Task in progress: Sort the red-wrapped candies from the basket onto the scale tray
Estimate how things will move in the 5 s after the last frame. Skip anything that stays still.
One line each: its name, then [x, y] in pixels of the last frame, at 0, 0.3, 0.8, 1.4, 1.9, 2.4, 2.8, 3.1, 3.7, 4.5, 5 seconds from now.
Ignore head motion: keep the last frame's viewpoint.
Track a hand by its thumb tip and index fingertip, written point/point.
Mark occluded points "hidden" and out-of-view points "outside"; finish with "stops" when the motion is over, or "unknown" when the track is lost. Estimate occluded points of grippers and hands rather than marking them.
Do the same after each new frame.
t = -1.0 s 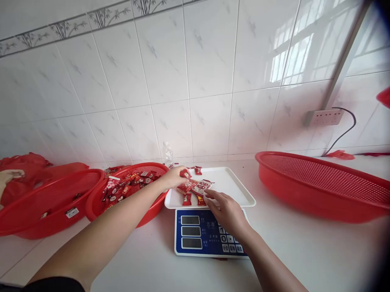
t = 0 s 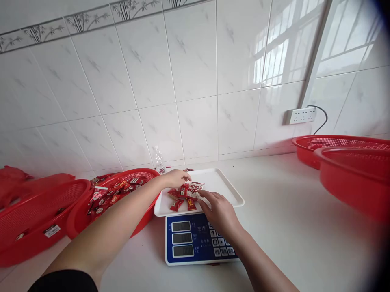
flat red-orange snack packet: [175, 193] [175, 193] [175, 193] [175, 193] [175, 193] [175, 193] [175, 193] [175, 193] [175, 193] [215, 158] hidden
red and white patterned packet: [196, 188] [196, 188] [196, 188] [194, 179] [193, 172] [272, 166] [277, 193] stops
left hand: [182, 185]/[192, 186] [180, 186]/[193, 184] [152, 206]/[157, 201] [154, 207]/[161, 203] [152, 206]/[158, 202] [151, 206]/[158, 203] [150, 205]/[157, 201] [148, 204]/[155, 201] [147, 204]/[155, 201] [149, 205]/[156, 201] [147, 207]/[153, 202]
right hand: [201, 199]/[196, 193] [199, 201]/[194, 193] [189, 208]/[187, 194] [175, 201]/[174, 191] [192, 175]/[194, 169] [265, 166]/[269, 165] [214, 182]/[213, 176] [225, 174]/[225, 168] [170, 201]/[171, 182] [215, 162]/[218, 163] [229, 172]/[228, 167]

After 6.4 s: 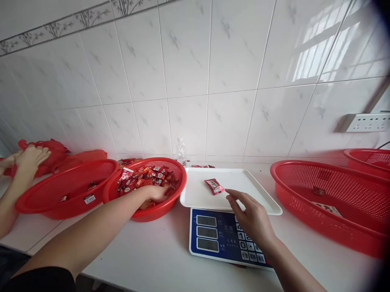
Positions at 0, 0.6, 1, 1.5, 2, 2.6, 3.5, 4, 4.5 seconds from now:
square red candy packet: hidden [177, 166] [211, 177] [215, 179] stops
small red candy with white lettering: hidden [177, 176] [221, 199] stops
long red candy packet: hidden hidden hidden hidden hidden [169, 193] [217, 196] stops
left hand: [169, 201]/[171, 190] [177, 173]/[177, 163] [207, 175]/[196, 159] [175, 187]/[174, 179] [172, 202]/[176, 199] [182, 188]/[178, 195] [191, 171]/[191, 168] unknown

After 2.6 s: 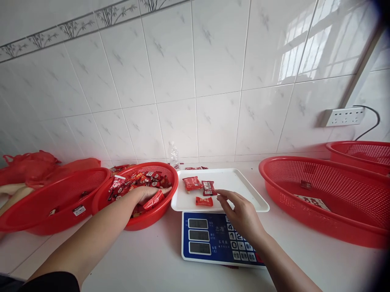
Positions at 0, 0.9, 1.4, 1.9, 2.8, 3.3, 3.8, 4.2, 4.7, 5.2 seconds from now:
long red candy packet: [154, 200] [195, 200] [195, 200] [195, 200] [195, 200] [195, 200] [195, 200] [195, 200] [195, 200] hidden
red candy with gold lettering: hidden hidden hidden hidden hidden hidden hidden hidden [182, 188] [211, 192]
left hand: [173, 193]/[169, 200] [181, 175]/[182, 172] unknown
right hand: [220, 196]/[214, 194] [220, 196]/[214, 193] [221, 196]/[214, 193] [220, 196]/[214, 193] [221, 196]/[214, 192] [219, 198]/[212, 193] [219, 197]/[212, 194] [219, 197]/[212, 194] [214, 202]/[208, 192] [219, 200]/[213, 189]

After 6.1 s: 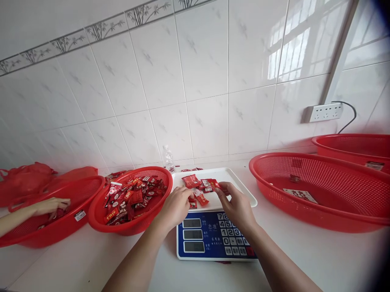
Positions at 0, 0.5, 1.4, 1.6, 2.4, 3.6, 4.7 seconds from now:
red candy with gold lettering: [214, 184] [213, 184] [216, 181] [216, 181] [213, 183] [212, 184] [235, 172]
left hand: [186, 199]/[196, 200] [183, 193]/[189, 190] [217, 194]/[211, 185] [213, 194]/[211, 186] [199, 184]/[200, 185] [117, 175]/[116, 173] [230, 189]/[226, 179]
right hand: [217, 188]/[217, 188] [216, 189]/[215, 189] [220, 185]/[219, 185] [220, 186]/[218, 186] [216, 188]/[216, 187] [215, 188]/[217, 187] [235, 177]/[233, 177]

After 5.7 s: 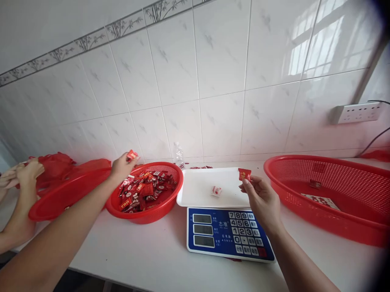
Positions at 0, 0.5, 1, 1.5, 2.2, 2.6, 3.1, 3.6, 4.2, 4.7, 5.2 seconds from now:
red candy with gold lettering: [244, 174] [236, 178] [236, 178] [234, 179] [208, 198] stops
large red, yellow and black snack packet: hidden hidden hidden hidden hidden hidden hidden hidden hidden [163, 191] [174, 168]
left hand: [139, 157]/[135, 159] [117, 172]/[113, 168] [222, 195]/[226, 188] [147, 163]/[152, 162] [161, 205]/[159, 190] [163, 190]/[162, 188] [163, 181]/[162, 184] [162, 190]/[163, 188] unknown
right hand: [243, 179]/[243, 179] [236, 183]/[237, 182] [236, 183]/[236, 182] [235, 184]/[235, 183] [223, 192]/[221, 190] stops

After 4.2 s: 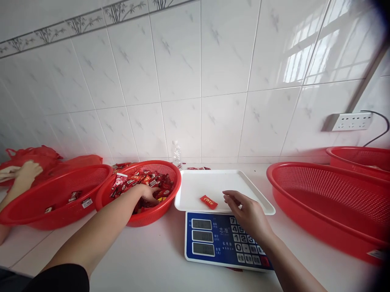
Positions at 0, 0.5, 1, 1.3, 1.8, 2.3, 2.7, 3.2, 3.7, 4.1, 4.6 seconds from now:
large red, yellow and black snack packet: hidden [159, 193] [173, 168] [202, 194] [206, 196] stops
red and yellow snack packet: hidden hidden hidden hidden hidden hidden hidden hidden [154, 189] [174, 173] [165, 174]
small red candy packet: hidden hidden hidden hidden hidden hidden hidden hidden hidden [182, 167] [189, 206]

